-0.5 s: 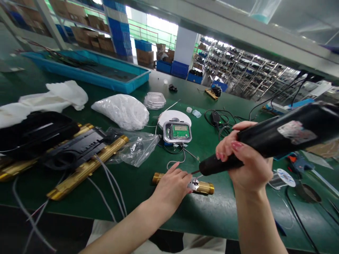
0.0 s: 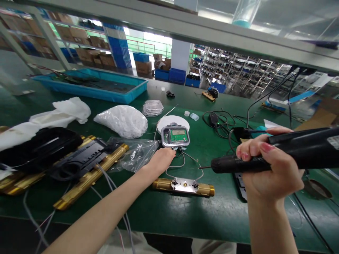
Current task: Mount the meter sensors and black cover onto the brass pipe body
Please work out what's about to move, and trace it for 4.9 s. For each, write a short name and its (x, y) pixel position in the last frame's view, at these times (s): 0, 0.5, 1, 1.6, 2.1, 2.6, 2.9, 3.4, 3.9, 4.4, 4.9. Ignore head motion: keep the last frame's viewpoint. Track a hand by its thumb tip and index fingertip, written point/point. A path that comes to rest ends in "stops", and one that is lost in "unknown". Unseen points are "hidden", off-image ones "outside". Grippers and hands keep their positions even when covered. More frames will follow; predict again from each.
black electric screwdriver: (278, 152) (275, 155) (264, 157) (254, 166) (259, 168) (223, 172) (213, 170) (204, 167) (200, 163) (197, 166) (194, 160)
left hand: (173, 155)/(173, 159) (170, 154)/(172, 157) (167, 153)/(168, 156) (171, 191)/(175, 192) (168, 199)/(177, 191) (195, 202)/(197, 183) (195, 199)/(196, 181) stops
right hand: (262, 147)/(270, 134) (256, 151)/(264, 139) (246, 155)/(253, 141) (235, 163)/(241, 149) (237, 165)/(244, 150) (200, 171)/(209, 154) (189, 171)/(196, 156) (181, 168)/(187, 153) (180, 165)/(186, 150) (178, 167)/(183, 153) (174, 162)/(178, 153)

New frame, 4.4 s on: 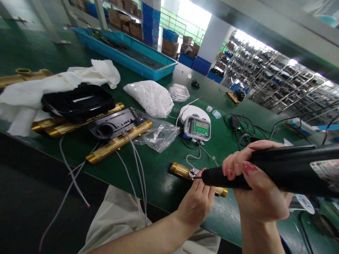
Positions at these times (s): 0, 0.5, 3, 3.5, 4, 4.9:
black electric screwdriver: (270, 169) (263, 162) hidden hidden (232, 151) (232, 151)
black plastic cover: (195, 83) (195, 83) (191, 81) (204, 79) (221, 118) (181, 136)
right hand: (244, 163)/(256, 151) (234, 156)/(247, 149) (186, 82)/(189, 81) (202, 76)/(202, 77) (239, 120)/(234, 119) (197, 167)/(191, 161)

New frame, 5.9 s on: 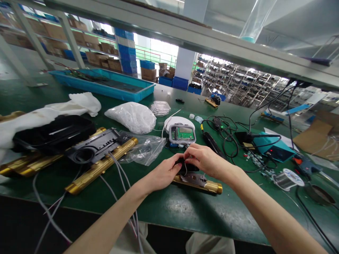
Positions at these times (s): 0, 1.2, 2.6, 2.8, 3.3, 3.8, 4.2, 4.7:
black plastic cover: (187, 166) (189, 170) (191, 164) (191, 164) (193, 165) (193, 165) (195, 168) (197, 170)
left hand: (182, 164)/(189, 159) (186, 166)/(193, 157) (190, 165)/(193, 160) (190, 164)/(193, 160) (192, 162)/(195, 159) (192, 162)/(192, 163) (193, 165)/(193, 162) (193, 167)/(202, 165)
right hand: (187, 161)/(185, 160) (192, 165)/(193, 169) (197, 156)/(197, 153) (195, 155)/(192, 153) (192, 156)/(192, 150) (189, 157)/(189, 150) (190, 155)/(193, 149) (209, 162)/(210, 162)

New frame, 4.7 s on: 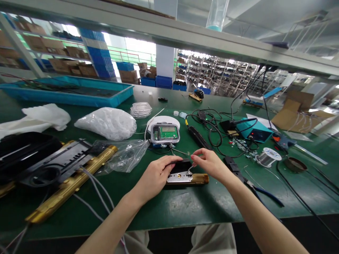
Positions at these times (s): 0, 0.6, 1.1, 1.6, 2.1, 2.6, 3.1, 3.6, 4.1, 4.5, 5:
left hand: (174, 164)/(183, 161) (184, 167)/(185, 162) (186, 163)/(184, 163) (184, 165)/(182, 162) (183, 166)/(182, 163) (184, 167)/(182, 165) (182, 166)/(183, 163) (182, 167)/(183, 163) (183, 167)/(183, 164) (183, 167)/(182, 164) (181, 169)/(182, 165)
right hand: (193, 157)/(194, 156) (188, 159)/(182, 149) (187, 175)/(188, 158) (190, 169)/(185, 160) (192, 169)/(185, 160) (192, 169)/(186, 161) (191, 170)/(186, 160) (190, 171)/(186, 161) (191, 169)/(186, 162) stops

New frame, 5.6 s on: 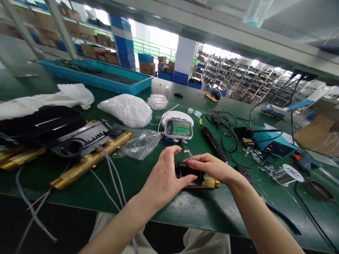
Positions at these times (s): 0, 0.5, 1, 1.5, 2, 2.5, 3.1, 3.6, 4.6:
brass pipe body with metal plate: (190, 181) (189, 183) (184, 177) (187, 180) (182, 184) (180, 185) (189, 181) stops
black plastic cover: (189, 172) (187, 175) (183, 172) (181, 172) (179, 177) (178, 179) (192, 176) (197, 177) (197, 179)
meter display unit with green circuit board: (178, 129) (178, 129) (177, 132) (180, 149) (180, 149) (179, 149) stops
left hand: (191, 175)/(182, 153) (183, 191)/(182, 167) (176, 180)/(178, 161) (178, 185)/(178, 165) (175, 188)/(176, 167) (180, 189)/(179, 171) (188, 183)/(186, 171) (193, 185)/(187, 171) (193, 188)/(184, 170)
right hand: (188, 163)/(185, 171) (186, 169)/(180, 168) (185, 178)/(179, 166) (191, 179)/(182, 170) (187, 187)/(178, 178) (186, 188)/(174, 179) (203, 184)/(196, 169) (212, 179)/(204, 164) (215, 186)/(205, 175)

